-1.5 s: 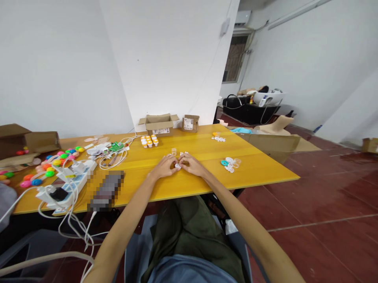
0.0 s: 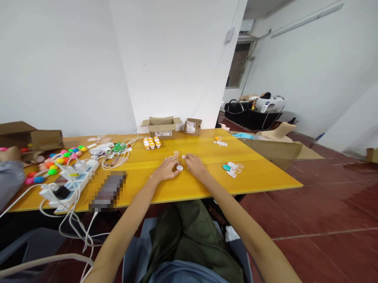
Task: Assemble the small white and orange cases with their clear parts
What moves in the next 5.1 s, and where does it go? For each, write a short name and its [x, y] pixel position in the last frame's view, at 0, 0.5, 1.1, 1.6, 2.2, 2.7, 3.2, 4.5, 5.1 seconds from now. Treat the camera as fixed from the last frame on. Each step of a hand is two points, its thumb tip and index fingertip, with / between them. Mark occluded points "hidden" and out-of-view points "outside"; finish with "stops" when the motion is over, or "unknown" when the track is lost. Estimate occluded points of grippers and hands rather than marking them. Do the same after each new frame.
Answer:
right hand: [186, 162]/[181, 163] [187, 160]/[183, 162] [184, 161]/[181, 163] [180, 166]/[177, 170] [181, 168]/[177, 168] [182, 168]/[177, 169] [180, 166]/[178, 169] stops

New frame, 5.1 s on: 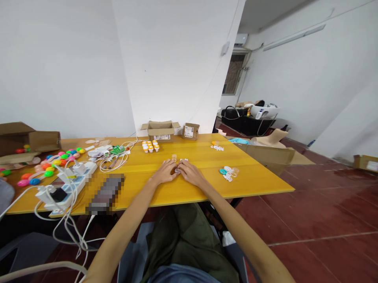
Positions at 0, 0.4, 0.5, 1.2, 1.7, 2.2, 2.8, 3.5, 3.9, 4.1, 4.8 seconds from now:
left hand: [178, 173]/[177, 172] [178, 173]/[177, 171] [178, 173]/[177, 172] [177, 173]/[178, 171] [176, 172]/[177, 170] [167, 164]/[171, 161] [167, 165]/[168, 164] [176, 163]/[175, 165] [180, 167]/[177, 170] [180, 167]/[178, 171] [179, 164]/[175, 171]
right hand: [177, 170]/[176, 172] [177, 169]/[176, 172] [177, 169]/[176, 172] [191, 161]/[187, 160] [187, 164]/[182, 163] [183, 163]/[180, 164] [174, 173]/[173, 168] stops

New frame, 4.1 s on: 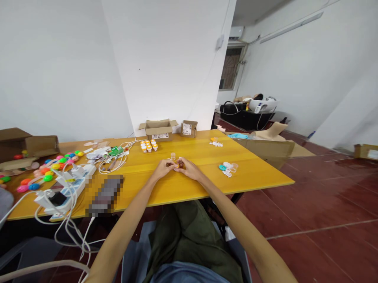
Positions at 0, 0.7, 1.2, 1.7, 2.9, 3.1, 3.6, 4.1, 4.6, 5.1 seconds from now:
right hand: [174, 170]/[174, 165] [173, 170]/[173, 166] [174, 170]/[173, 168] [175, 170]/[174, 168] [176, 167]/[173, 168] [176, 168]/[173, 168] [176, 168]/[171, 167] [175, 168]/[172, 167] [176, 168]/[172, 167] [182, 160]/[178, 160]

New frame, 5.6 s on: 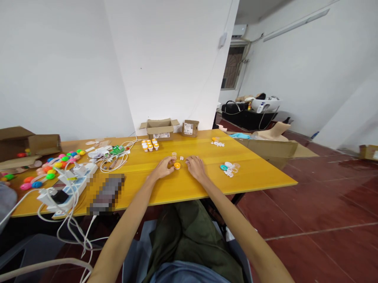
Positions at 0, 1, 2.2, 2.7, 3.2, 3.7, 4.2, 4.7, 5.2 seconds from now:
left hand: [173, 168]/[176, 161] [169, 163]/[171, 164] [173, 158]/[172, 158] stops
right hand: [188, 162]/[184, 162] [185, 162]/[180, 163] [171, 156]/[170, 159] [172, 158]/[171, 158] [174, 154]/[174, 159] [173, 157]/[172, 159] stops

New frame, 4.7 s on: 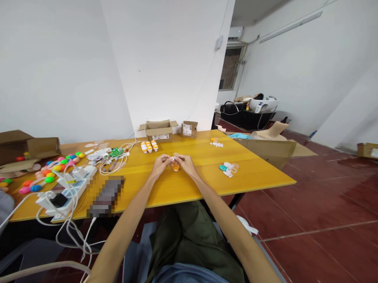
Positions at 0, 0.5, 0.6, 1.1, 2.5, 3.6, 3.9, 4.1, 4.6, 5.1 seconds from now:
small white square piece: [181, 159] [181, 159] [181, 159] [181, 159] [181, 159] [178, 156] [174, 158] stops
right hand: [172, 158]/[171, 161] [172, 159]/[171, 161] [172, 160]/[171, 161] [172, 160]/[171, 161] [183, 159]/[179, 156] [175, 155]/[173, 158] [172, 157]/[172, 161] stops

